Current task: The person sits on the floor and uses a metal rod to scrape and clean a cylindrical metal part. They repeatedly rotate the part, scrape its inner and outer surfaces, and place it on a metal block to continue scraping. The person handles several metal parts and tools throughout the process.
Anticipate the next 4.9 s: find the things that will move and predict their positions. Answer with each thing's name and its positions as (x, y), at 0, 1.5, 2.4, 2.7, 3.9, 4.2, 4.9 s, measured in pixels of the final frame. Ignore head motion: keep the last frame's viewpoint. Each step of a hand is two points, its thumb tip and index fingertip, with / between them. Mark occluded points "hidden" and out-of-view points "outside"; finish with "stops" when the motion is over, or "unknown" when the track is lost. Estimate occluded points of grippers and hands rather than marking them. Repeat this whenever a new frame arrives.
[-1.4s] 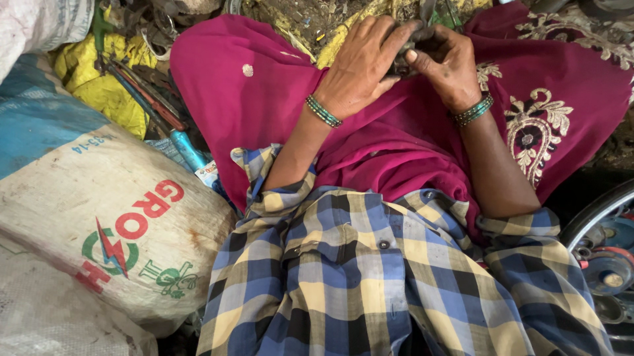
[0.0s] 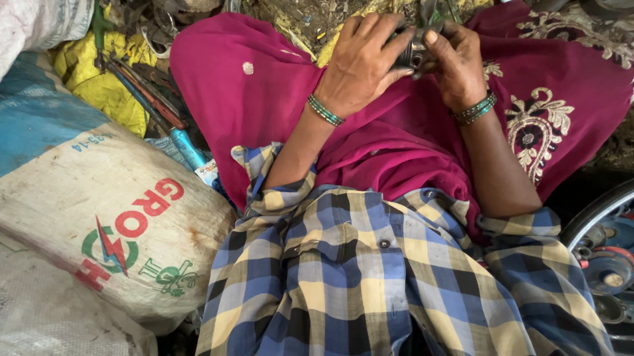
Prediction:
right hand: (430, 34)/(423, 35) (429, 42)/(415, 32) (432, 32)/(413, 52) (424, 57)/(412, 30) (434, 29)/(414, 44) stops

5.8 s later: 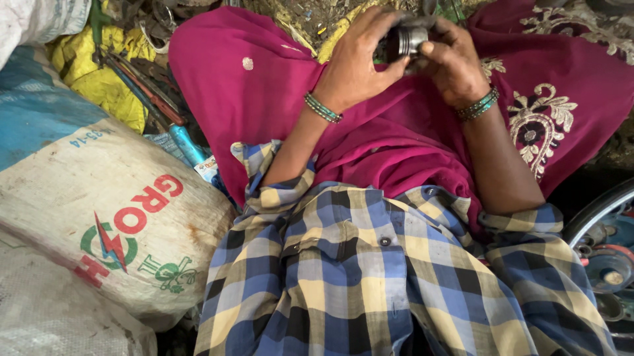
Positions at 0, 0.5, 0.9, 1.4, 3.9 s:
cylindrical metal piston: (406, 43) (400, 50) (398, 48) (398, 48) outside
left hand: (403, 60)/(401, 17) (396, 76)/(397, 24) (393, 72)/(395, 29) (391, 73)/(397, 20) outside
right hand: (426, 46)/(416, 25) (413, 72)/(411, 23) (404, 73)/(409, 22) (404, 76)/(410, 23) (451, 12)/outside

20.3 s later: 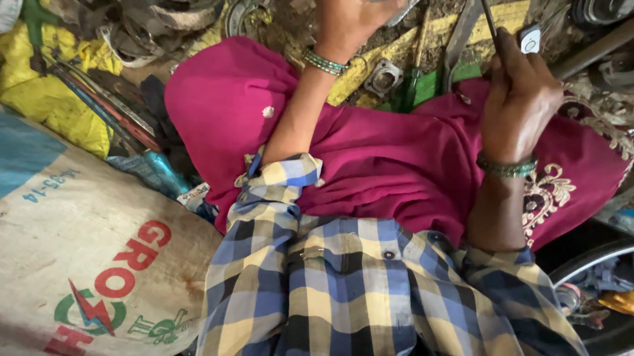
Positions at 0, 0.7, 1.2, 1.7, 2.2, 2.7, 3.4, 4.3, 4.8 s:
cylindrical metal piston: hidden hidden (452, 32) (461, 27) (446, 28) (428, 45) (469, 21) (490, 27) (467, 34)
thin metal rod: (489, 20) (466, 22) hidden hidden hidden hidden hidden (457, 64) hidden
right hand: (509, 56)/(506, 38) (468, 45)/(472, 24) (463, 51)/(473, 5) (477, 34)/(480, 14) (470, 43)/(457, 22) (461, 38)/(432, 29) (500, 21)/(477, 14) (471, 49)/(518, 0) (439, 54)/(489, 14)

